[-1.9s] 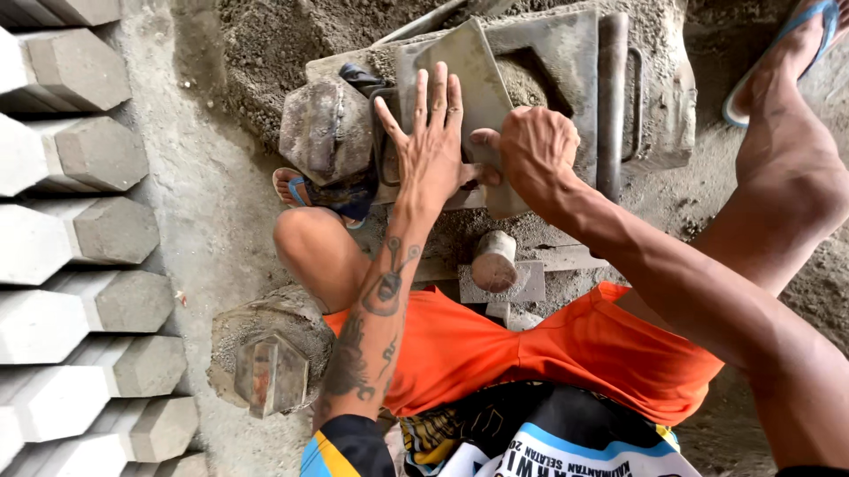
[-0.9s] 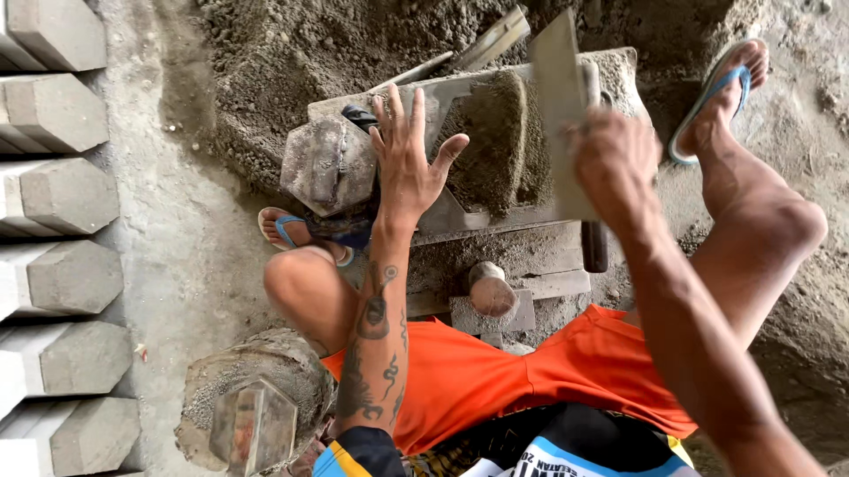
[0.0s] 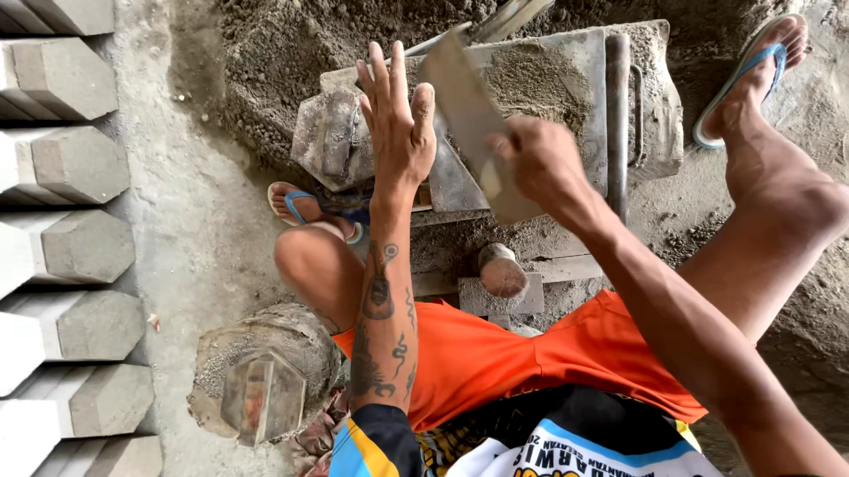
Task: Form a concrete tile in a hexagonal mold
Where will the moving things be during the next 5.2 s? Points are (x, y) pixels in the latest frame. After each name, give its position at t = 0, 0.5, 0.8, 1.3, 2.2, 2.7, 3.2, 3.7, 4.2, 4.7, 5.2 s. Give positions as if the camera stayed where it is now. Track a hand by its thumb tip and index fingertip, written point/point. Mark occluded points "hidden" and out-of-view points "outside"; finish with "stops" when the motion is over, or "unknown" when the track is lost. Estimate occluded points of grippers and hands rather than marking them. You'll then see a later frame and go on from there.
flat rectangular metal scraper plate: (478, 126) (521, 117) (600, 114) (608, 117) (594, 148) (639, 146) (633, 147) (625, 147) (616, 149) (626, 149) (565, 125)
left hand: (419, 89)/(396, 42) (461, 96)/(440, 48) (488, 114)/(469, 61) (491, 117)/(476, 67) (488, 122)/(468, 70) (546, 177)/(532, 153) (544, 179)/(528, 177) (533, 179)/(524, 176) (548, 171)/(533, 175) (564, 174)/(547, 168) (507, 113)/(490, 80)
right hand: (497, 135)/(497, 142) (535, 129)/(537, 142) (614, 131)/(616, 147) (621, 125)/(620, 158) (587, 164)/(615, 190) (642, 161)/(655, 194) (633, 164)/(642, 194) (625, 165)/(632, 193) (618, 166)/(622, 192) (627, 166)/(632, 196) (574, 135)/(582, 162)

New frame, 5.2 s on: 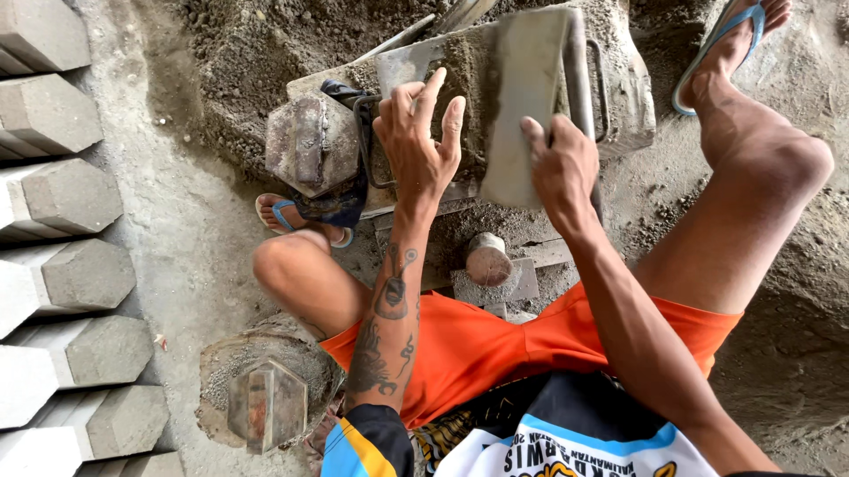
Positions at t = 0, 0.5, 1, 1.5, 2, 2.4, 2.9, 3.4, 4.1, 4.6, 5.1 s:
flat rectangular metal scraper plate: (525, 109) (479, 105) (594, 108) (562, 20) (454, 109) (522, 82) (501, 100) (467, 129) (836, 371) (774, 338) (774, 338)
left hand: (460, 103)/(441, 73) (407, 92)/(394, 67) (430, 119)/(412, 75) (418, 122)/(401, 75) (305, 147)/(283, 63) (405, 114)/(388, 59) (443, 107)/(413, 63) (477, 83)/(455, 46) outside (836, 279)/(800, 259) outside
right hand: (536, 118)/(547, 144) (488, 118)/(506, 139) (599, 124)/(604, 158) (585, 41)/(579, 55) (512, 124)/(509, 139) (556, 95)/(564, 110) (524, 110)/(528, 139) (503, 133)/(484, 142) (842, 374)/(820, 394) outside outside

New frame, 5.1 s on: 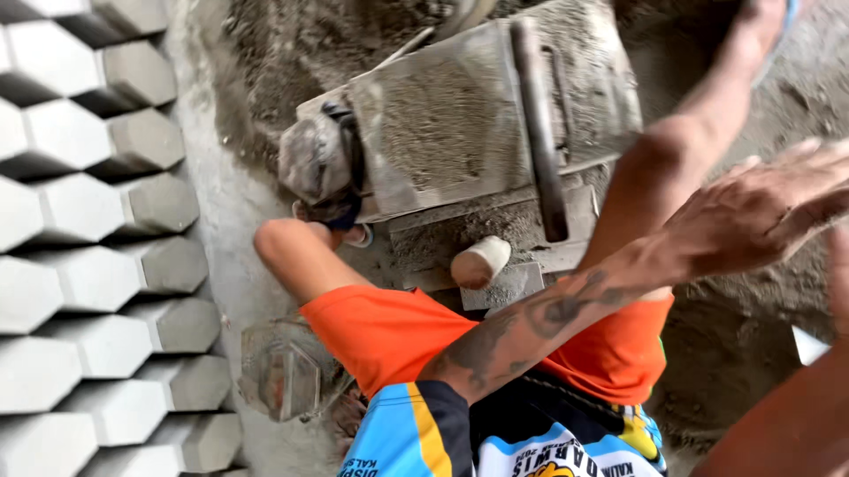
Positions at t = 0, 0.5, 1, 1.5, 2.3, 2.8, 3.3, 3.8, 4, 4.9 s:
hexagonal press lid with handle: (314, 159) (307, 156) (335, 156) (313, 125) (442, 125) (436, 128) (407, 132) stops
thick metal rod: (539, 130) (539, 130) (539, 130) (539, 130) (539, 130) (539, 130) (539, 130) (487, 117) (427, 160) (408, 159)
left hand: (839, 211)/outside (303, 141)/(297, 138) (330, 154)/(299, 156) (320, 139)/(272, 118) (449, 151)/(425, 105) (442, 152)/(424, 110) (363, 132)/(358, 134) (385, 133)/(323, 134) (384, 131)/(318, 134) (332, 133)/(364, 161)
right hand: outside/(832, 132) (315, 137)/(313, 135) (342, 136)/(305, 147) (321, 126)/(293, 102) (453, 154)/(453, 103) (454, 147)/(455, 114) (519, 141)/(537, 133) (481, 161)/(478, 211) (432, 174)/(443, 213) (415, 166)/(429, 219)

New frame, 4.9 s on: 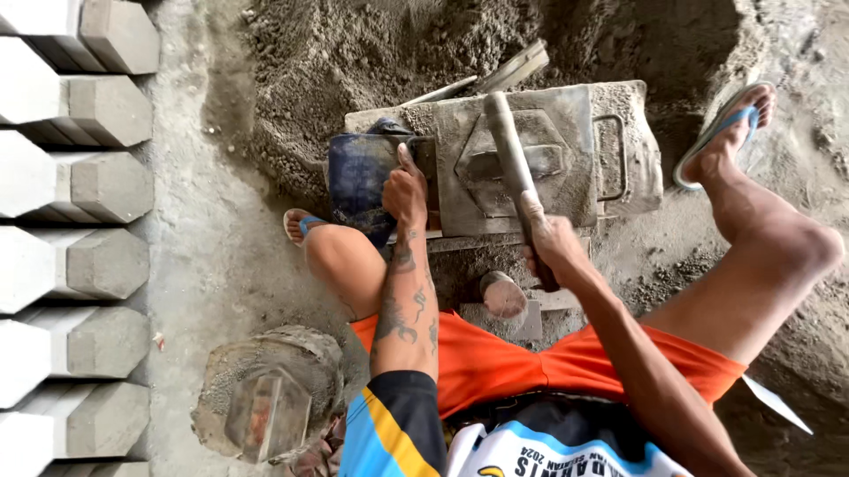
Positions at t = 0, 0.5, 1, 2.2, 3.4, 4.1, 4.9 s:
thick metal rod: (521, 191) (589, 121) (563, 189) (536, 211) (564, 304) (535, 214) (648, 176)
left hand: (407, 153)/(420, 186) (456, 154)/(403, 156) (466, 169)/(392, 160) (404, 153)/(418, 185) (466, 167)/(404, 158) (462, 173)/(403, 162) (456, 171)/(401, 158)
right hand: (532, 198)/(531, 249) (594, 152)/(580, 209) (562, 228)/(556, 271) (549, 216)/(546, 258) (568, 307)/(573, 354) (542, 242)/(540, 283) (646, 197)/(630, 227)

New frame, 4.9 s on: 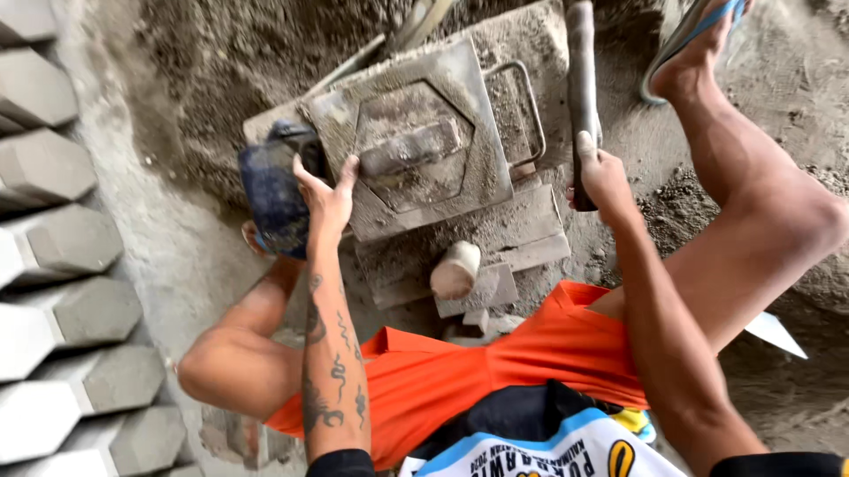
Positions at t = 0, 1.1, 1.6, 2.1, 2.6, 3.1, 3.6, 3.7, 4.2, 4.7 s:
hexagonal press lid with handle: (413, 146) (461, 223) (467, 273) (465, 284) (465, 284) (459, 273) (457, 274) (453, 278) (250, 157) (278, 162)
square metal mold with hexagonal cavity and side handles: (413, 143) (459, 214) (467, 267) (467, 256) (456, 247) (457, 238) stops
left hand: (354, 160)/(298, 157) (334, 241)/(361, 269) (350, 261)/(380, 287) (376, 251)/(396, 266) (364, 237)/(376, 247) (453, 297)/(445, 262) (430, 291)/(444, 262) (425, 291)/(435, 262) (278, 163)/(236, 152) (284, 174)/(277, 174)
right hand: (581, 132)/(572, 168) (492, 179)/(500, 187) (544, 191)/(554, 210) (515, 206)/(526, 217) (507, 203)/(511, 197) (476, 294)/(461, 258) (470, 296)/(459, 259) (466, 297)/(453, 259) (276, 148)/(241, 141) (344, 131)/(357, 134)

